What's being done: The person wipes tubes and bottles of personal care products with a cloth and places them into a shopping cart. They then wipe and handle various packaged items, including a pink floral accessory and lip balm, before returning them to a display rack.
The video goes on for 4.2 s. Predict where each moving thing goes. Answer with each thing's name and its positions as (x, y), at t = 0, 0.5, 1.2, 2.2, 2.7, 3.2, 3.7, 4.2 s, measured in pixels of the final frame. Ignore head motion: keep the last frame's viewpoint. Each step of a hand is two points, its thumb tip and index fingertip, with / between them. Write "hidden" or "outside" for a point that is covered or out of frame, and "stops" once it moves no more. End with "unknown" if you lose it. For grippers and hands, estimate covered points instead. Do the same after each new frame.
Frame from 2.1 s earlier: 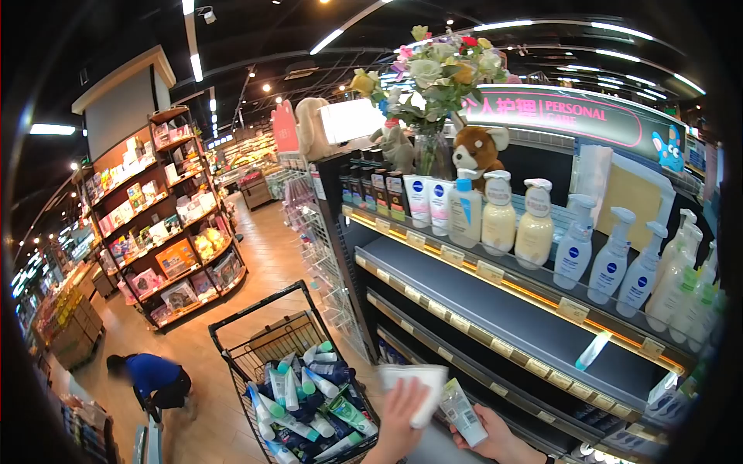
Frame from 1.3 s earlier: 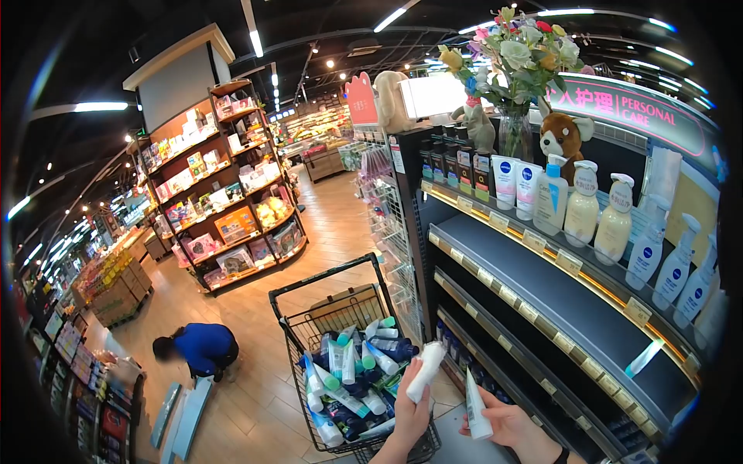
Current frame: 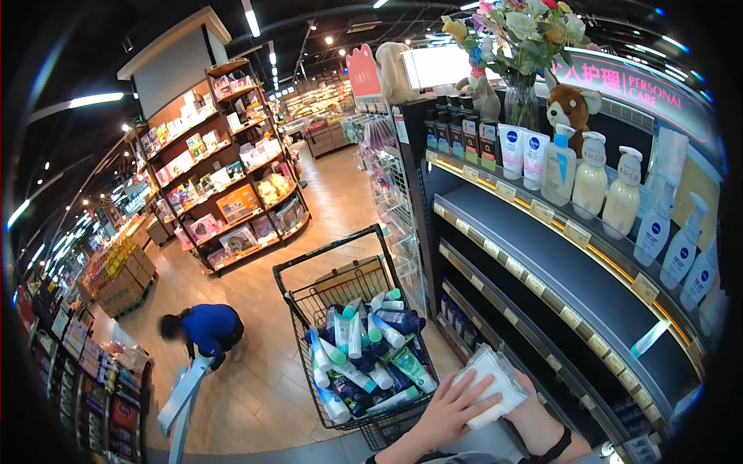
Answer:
white wiping cloth: (491, 385) (415, 371) (375, 366) (350, 360) (328, 371) (393, 363) (531, 383) (531, 374)
white and light green tube: (484, 362) (475, 375) (439, 390) (399, 401) (383, 317) (378, 298) stops
left hand: (476, 421)/(502, 396) (418, 391)/(417, 375) (370, 370)/(372, 363) (349, 370)/(351, 360) (323, 376)/(327, 375) (387, 362)/(392, 359) (528, 379)/(530, 375) (526, 369)/(524, 367)
right hand: (509, 367)/(491, 362) (498, 359)/(471, 360) (439, 375)/(415, 380) (368, 383)/(360, 381) (359, 319)/(368, 314) (438, 352)/(434, 347) (634, 365)/(656, 360) (637, 343)/(652, 327)

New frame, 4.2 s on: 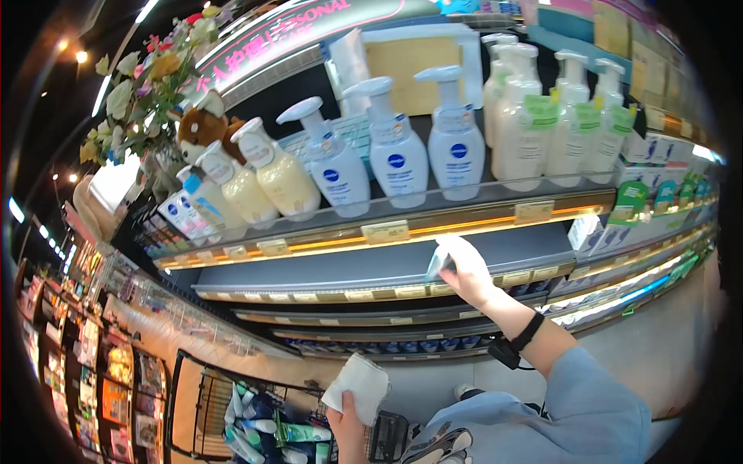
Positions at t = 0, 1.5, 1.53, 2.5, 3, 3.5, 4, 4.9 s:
white wiping cloth: (358, 387) (296, 416) (295, 418) (319, 415) (323, 430) (309, 437) outside outside
white tube with teal cap: (439, 262) (331, 429) (330, 426) (312, 387) (321, 395) (285, 430) (300, 459) (290, 449)
left hand: (345, 393)/(347, 386) (285, 425)/(294, 414) (284, 425)/(294, 414) (330, 433)/(324, 414) (338, 446)/(331, 432) (330, 455)/(317, 439) outside outside
right hand: (441, 269)/(442, 244) (319, 414)/(315, 426) (317, 414)/(313, 421) (321, 375)/(305, 397) (318, 394)/(307, 403) (294, 402)/(286, 432) (271, 442)/outside (300, 438)/(283, 431)

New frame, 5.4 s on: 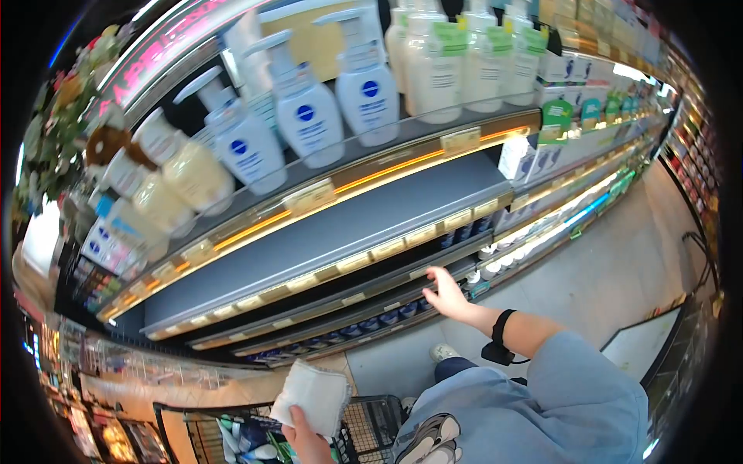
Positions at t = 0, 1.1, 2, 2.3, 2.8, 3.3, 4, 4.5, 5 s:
white wiping cloth: (311, 398) (341, 397) (295, 411) (288, 430) (267, 426) (330, 409) (329, 410) (274, 426) (307, 413)
dark blue Clear shampoo bottle: hidden hidden (330, 394) (335, 409) (319, 418) (281, 382) (295, 381) (302, 408) (282, 387)
left hand: (289, 408)/(288, 398) (324, 405)/(325, 398) (312, 422)/(289, 406) (297, 441)/(284, 426) (284, 433)/(258, 422) (351, 429)/(338, 408) (347, 426)/(336, 408) (274, 439)/(274, 428) (347, 422)/(308, 407)
right hand: (426, 291)/(429, 272) (403, 250)/(408, 239) (353, 403)/(317, 383) (349, 422)/(321, 408) (302, 413)/(311, 424) (283, 374)/(279, 400) (287, 368)/(288, 394) (295, 402)/(296, 412) (298, 382)/(286, 398)

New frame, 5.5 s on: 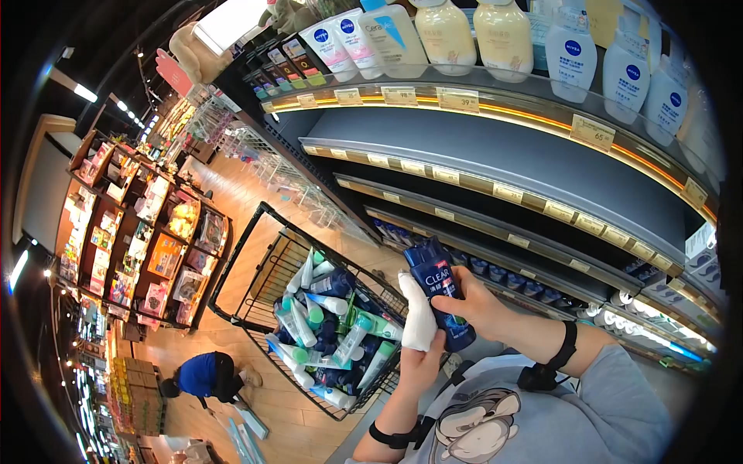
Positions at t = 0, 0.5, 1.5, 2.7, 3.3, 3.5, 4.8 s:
white wiping cloth: (417, 313) (409, 293) (313, 348) (303, 381) (425, 307) (475, 297) (576, 287)
dark blue Clear shampoo bottle: (440, 293) (439, 340) (370, 359) (307, 295) hidden hidden hidden
left hand: (442, 334)/(427, 307) (423, 323)/(417, 290) (330, 365)/(311, 346) (295, 387)/(307, 379) (405, 306)/(411, 297) (461, 289)/(465, 282) (576, 286)/(578, 278)
right hand: (432, 302)/(438, 278) (432, 276)/(403, 284) (329, 350)/(324, 351) (304, 317)/(294, 304) (523, 264)/(516, 258) (580, 270)/(590, 261) (601, 278)/(614, 254)

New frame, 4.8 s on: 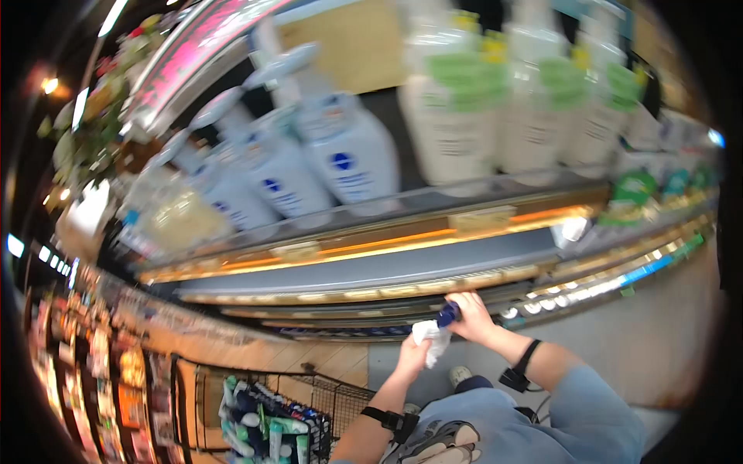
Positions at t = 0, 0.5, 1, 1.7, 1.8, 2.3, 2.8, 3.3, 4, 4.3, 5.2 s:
white wiping cloth: (431, 340) (315, 383) (251, 447) (239, 463) outside (208, 458) (217, 455) (222, 463) (200, 450) (222, 452) (244, 463)
dark blue Clear shampoo bottle: (448, 314) (313, 375) (225, 455) (214, 455) (210, 453) (216, 451) (198, 430) (198, 451) (203, 433) (205, 427) (208, 463)
left hand: (429, 340)/(431, 331) (327, 399)/(317, 382) (249, 454)/(257, 443) outside/(242, 457) outside/(242, 456) outside/(212, 459) outside/(218, 454) outside/(228, 461) (222, 459)/(197, 448) (248, 463)/(218, 451) outside/(249, 455)
right hand: (448, 326)/(450, 299) (315, 398)/(306, 374) outside/(215, 450) outside/(216, 455) outside/(210, 450) outside/(212, 446) (199, 433)/(201, 433) (191, 449)/(190, 441) (209, 429)/(211, 435) (196, 409)/(205, 435) outside/(203, 462)

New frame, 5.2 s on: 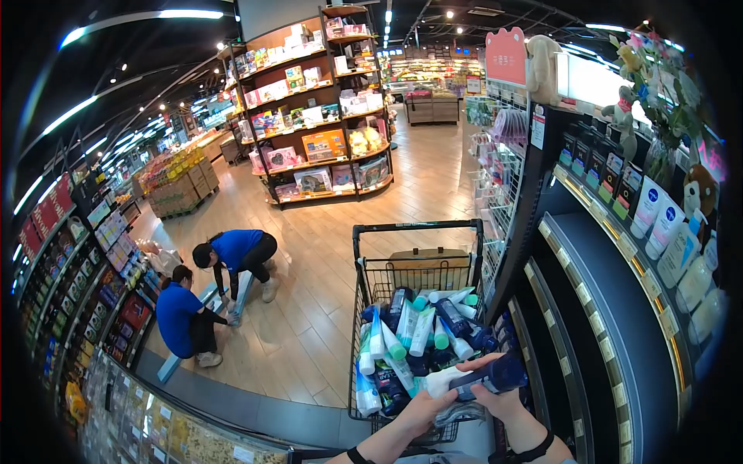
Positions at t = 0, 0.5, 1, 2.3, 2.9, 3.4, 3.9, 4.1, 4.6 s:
white wiping cloth: (447, 384) (438, 391) (458, 377) (456, 382) (441, 376) (439, 374) (435, 383) (433, 389) (403, 390)
dark blue Clear shampoo bottle: (490, 377) (491, 353) (473, 351) (476, 348) (470, 362) (470, 366) (472, 365) (469, 366) (433, 361)
left hand: (453, 391)/(457, 384) (438, 389)/(439, 386) (455, 405)/(461, 373) (454, 412)/(457, 372) (450, 404)/(447, 379) (449, 394)/(446, 378) (440, 384)/(448, 382) (435, 383)/(445, 386) (395, 379)/(405, 382)
right hand: (468, 390)/(479, 363) (484, 361)/(478, 351) (471, 365)/(458, 360) (480, 360)/(471, 351) (483, 358)/(471, 347) (472, 368)/(468, 353) (465, 376)/(473, 352) (451, 387)/(460, 360) (422, 381)/(432, 353)

